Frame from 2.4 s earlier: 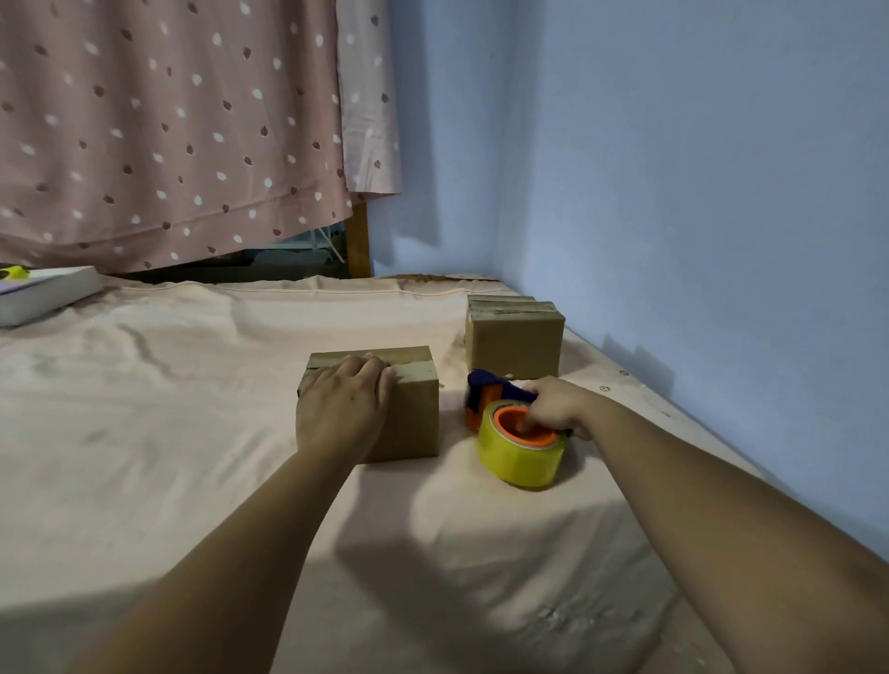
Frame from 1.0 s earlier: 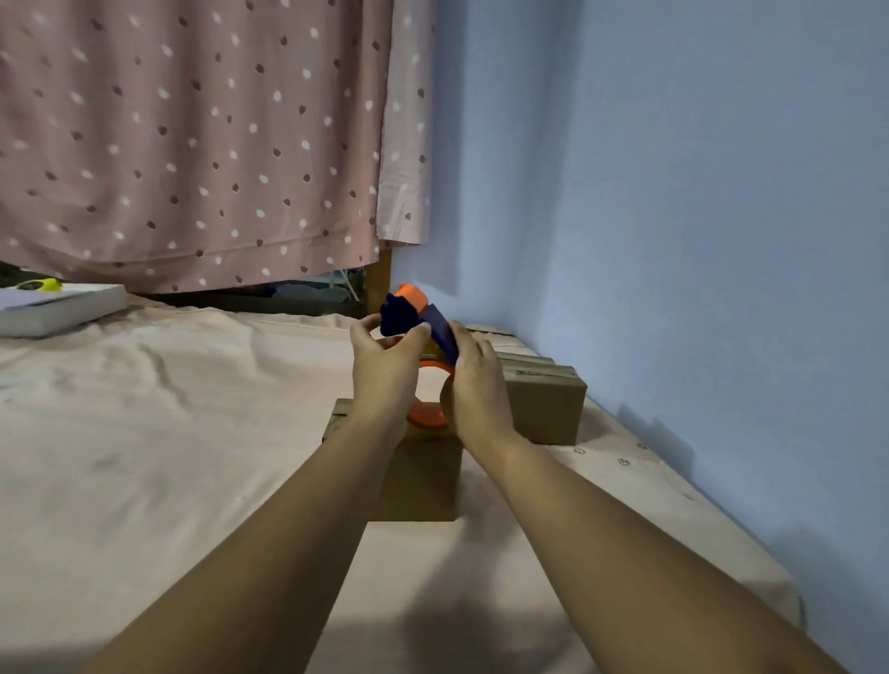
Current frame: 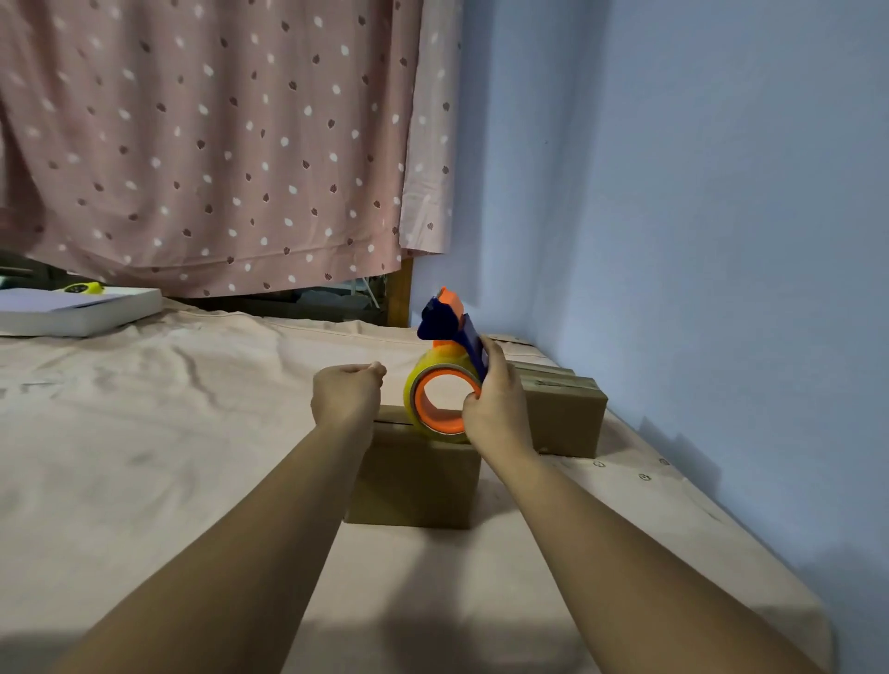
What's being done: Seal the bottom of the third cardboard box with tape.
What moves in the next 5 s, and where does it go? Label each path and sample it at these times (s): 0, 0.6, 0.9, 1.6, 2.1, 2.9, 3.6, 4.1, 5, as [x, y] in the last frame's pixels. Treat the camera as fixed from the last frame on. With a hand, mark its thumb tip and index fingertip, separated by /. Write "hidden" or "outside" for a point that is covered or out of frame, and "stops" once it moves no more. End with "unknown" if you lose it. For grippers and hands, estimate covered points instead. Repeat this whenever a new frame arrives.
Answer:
blue and orange tape dispenser with yellowish tape roll: [447, 368] [413, 364] [426, 362] [427, 365] [426, 364] [427, 363] [426, 361] [423, 364] [415, 362]
left hand: [376, 363]/[373, 366] [337, 413]/[344, 424] [343, 410]/[349, 430] [341, 418]/[336, 439] [338, 428]/[330, 442] [317, 431]/[322, 421] [428, 432]/[377, 385] [411, 419]/[376, 400] [408, 420]/[385, 401]
right hand: [467, 387]/[483, 333] [421, 380]/[448, 368] [442, 372]/[465, 360] [445, 390]/[471, 362] [438, 394]/[466, 363] [440, 394]/[467, 364] [442, 393]/[470, 365] [432, 392]/[470, 335] [440, 378]/[438, 336]

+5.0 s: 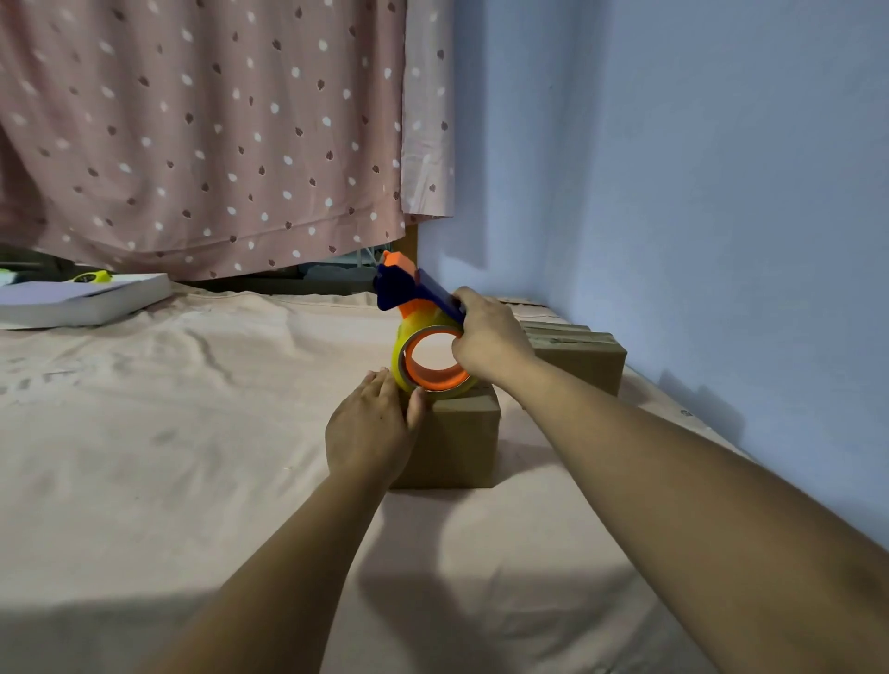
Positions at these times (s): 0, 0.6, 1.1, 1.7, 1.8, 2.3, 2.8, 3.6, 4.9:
blue and orange tape dispenser with yellowish tape roll: [426, 325] [465, 335] [494, 331] [477, 317] [488, 315] [546, 377] [542, 399] [541, 412] [549, 414]
small brown cardboard box: [435, 434] [436, 432] [435, 430] [434, 431] [435, 431] [436, 429] [436, 430] [436, 429] [413, 431]
left hand: [423, 384]/[398, 367] [414, 384]/[400, 365] [414, 386]/[400, 367] [410, 388]/[397, 371] [410, 389]/[397, 372] [410, 391]/[402, 374] [412, 389]/[402, 372] [513, 434]/[473, 361] [490, 425]/[468, 361]
right hand: [453, 340]/[448, 297] [494, 334]/[470, 296] [497, 361]/[512, 323] [507, 329]/[499, 287] [521, 325]/[508, 283] [582, 389]/[554, 342] [566, 419]/[564, 383] [549, 435]/[567, 398] [583, 428]/[569, 384]

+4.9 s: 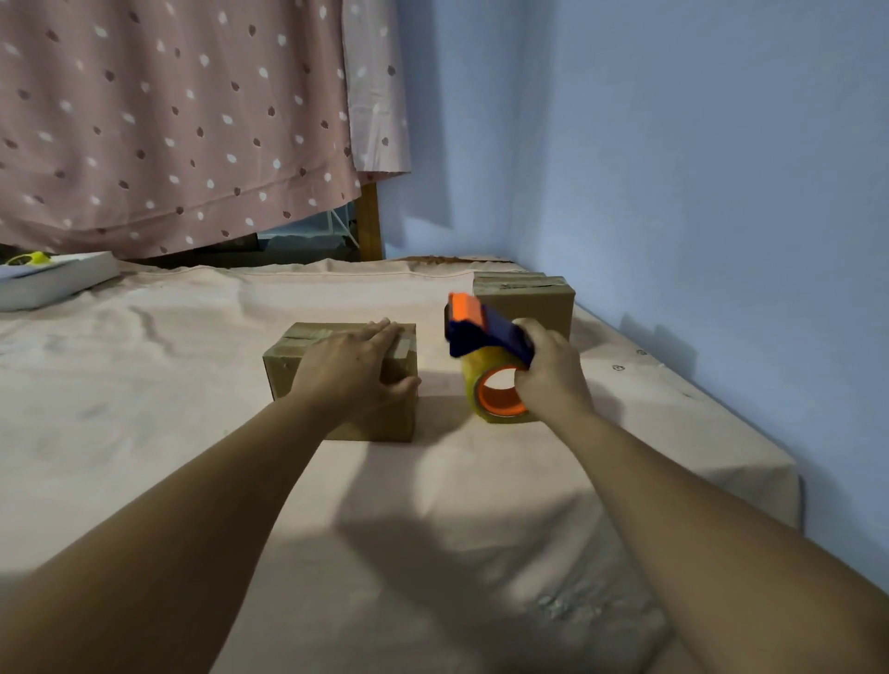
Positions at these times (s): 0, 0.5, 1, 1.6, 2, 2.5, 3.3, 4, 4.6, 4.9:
blue and orange tape dispenser with yellowish tape roll: [490, 357] [505, 373] [498, 372] [484, 342] [473, 362] [512, 369] [535, 364] [547, 359] [536, 369] [531, 359]
left hand: [423, 370]/[401, 308] [423, 368]/[410, 308] [422, 368]/[407, 309] [418, 370]/[425, 307] [421, 369]/[423, 340] [422, 367]/[422, 346] [433, 368]/[443, 337] [501, 360]/[502, 330] [461, 334]/[474, 344] [424, 307]/[432, 313]
right hand: [524, 369]/[510, 325] [531, 373]/[508, 344] [523, 380]/[507, 337] [500, 313]/[471, 300] [484, 345]/[470, 324] [525, 350]/[532, 357] [574, 384]/[548, 378] [573, 384]/[558, 373] [560, 398]/[553, 398] [556, 397]/[540, 396]

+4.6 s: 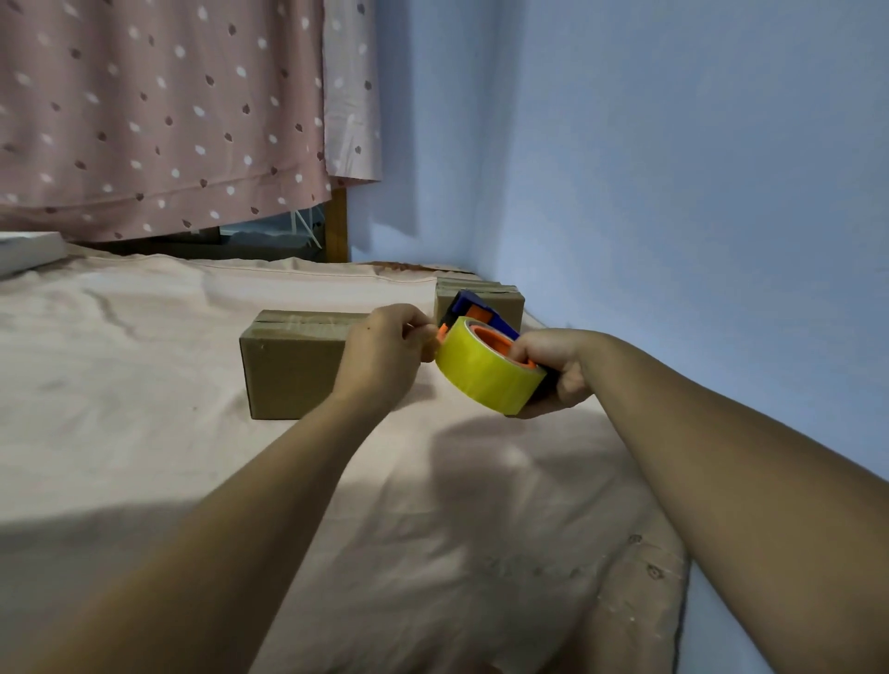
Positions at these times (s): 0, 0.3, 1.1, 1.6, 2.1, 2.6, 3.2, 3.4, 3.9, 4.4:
blue and orange tape dispenser with yellowish tape roll: [486, 354] [483, 345] [473, 348] [489, 331] [509, 374] [509, 381] [491, 386] [473, 380] [420, 383] [366, 458]
left hand: [425, 322]/[435, 330] [394, 297]/[400, 303] [370, 284]/[376, 290] [360, 260]/[366, 265] [330, 270]/[338, 281] [361, 258]/[369, 259] [414, 256]/[420, 250] [440, 284]/[445, 275] [412, 369]/[453, 286] [351, 425]/[415, 412]
right hand: [505, 381]/[499, 381] [501, 379]/[489, 379] [489, 379]/[476, 378] [502, 369]/[485, 360] [526, 404]/[503, 396] [532, 413]/[508, 393] [520, 364]/[497, 376] [485, 338]/[441, 327] [428, 335]/[415, 296] [399, 406]/[352, 392]

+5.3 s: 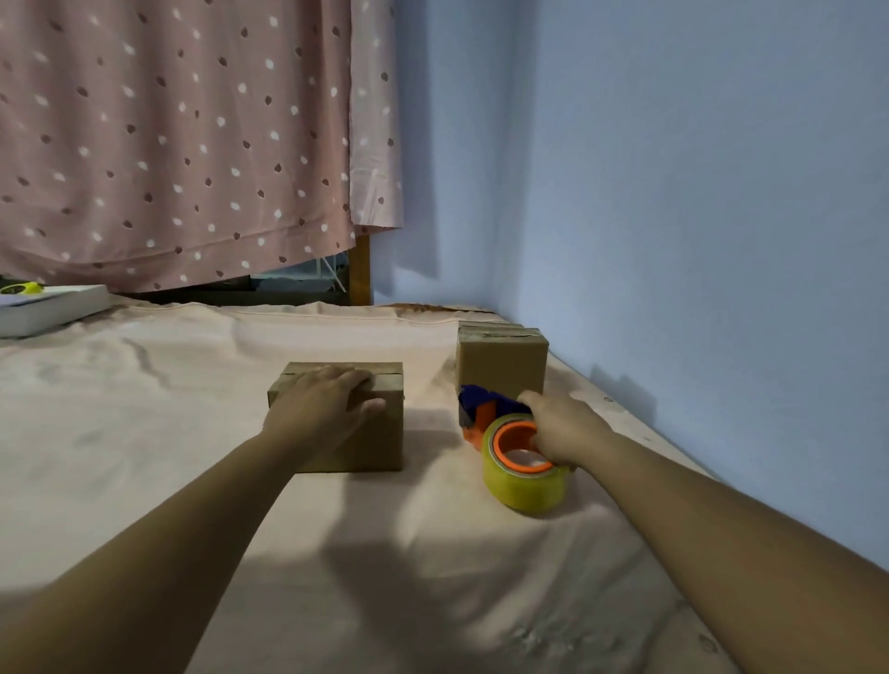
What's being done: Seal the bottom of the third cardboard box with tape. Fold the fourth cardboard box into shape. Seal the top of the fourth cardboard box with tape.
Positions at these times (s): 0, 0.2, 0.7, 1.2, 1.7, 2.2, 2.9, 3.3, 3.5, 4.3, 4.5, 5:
blue and orange tape dispenser with yellowish tape roll: [517, 447] [519, 435] [520, 441] [509, 444] [509, 444] [509, 444] [509, 444] [509, 444] [509, 444] [502, 406] [499, 390] [492, 370]
small brown cardboard box: [338, 417] [338, 416] [337, 417] [336, 416] [339, 417] [344, 417] [376, 411] [385, 413] stops
left hand: [382, 395]/[371, 369] [375, 396]/[370, 368] [373, 399]/[368, 369] [374, 393]/[370, 366] [314, 371]/[315, 375] [320, 380]/[320, 378] [359, 451]/[354, 405] [352, 434]/[340, 417] [339, 424]/[337, 425] [317, 414]/[319, 410] [430, 369]/[419, 353] [454, 339]/[416, 322]
right hand: [539, 433]/[515, 402] [541, 432]/[528, 405] [525, 434]/[528, 408] [476, 391]/[468, 351] [364, 382]/[365, 371] [382, 402]/[388, 369] [418, 399]/[419, 391] [435, 397]/[433, 368] [487, 380]/[484, 347] [520, 405]/[510, 382] [531, 388]/[518, 344] [514, 352]/[504, 320]

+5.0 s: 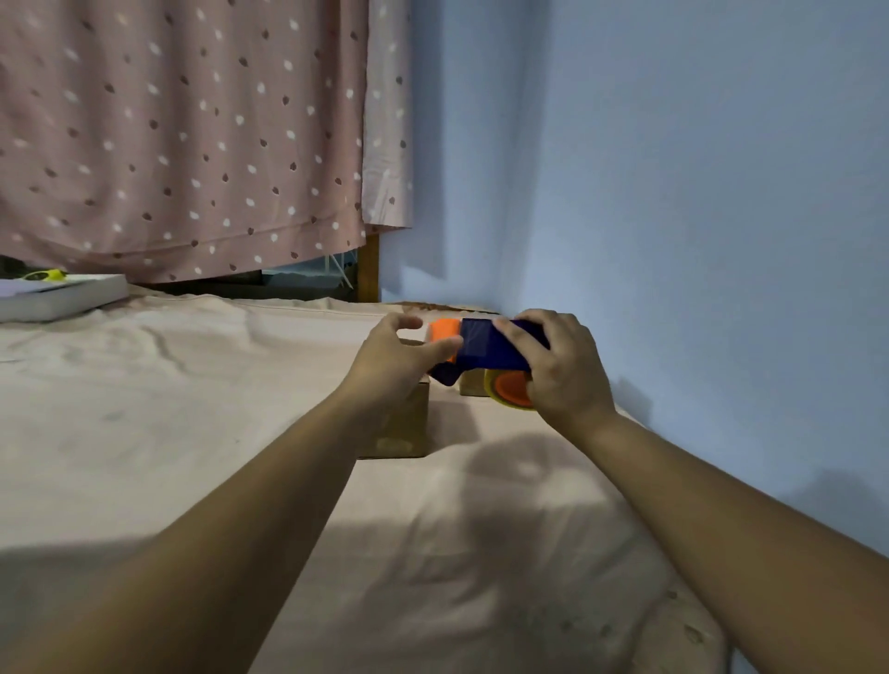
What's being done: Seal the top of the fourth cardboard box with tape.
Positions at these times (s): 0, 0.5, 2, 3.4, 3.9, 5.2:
blue and orange tape dispenser with yellowish tape roll: [493, 354] [483, 352] [483, 328] [489, 305] [432, 247] [455, 301]
left hand: [460, 331]/[424, 315] [389, 326]/[382, 330] [367, 346]/[374, 361] [441, 403]/[347, 349] [415, 381]/[370, 368] [359, 347]/[362, 351]
right hand: [515, 346]/[507, 316] [506, 345]/[498, 310] [535, 322]/[519, 287] [544, 295]/[502, 248] [486, 213]/[443, 175] [515, 301]/[479, 247]

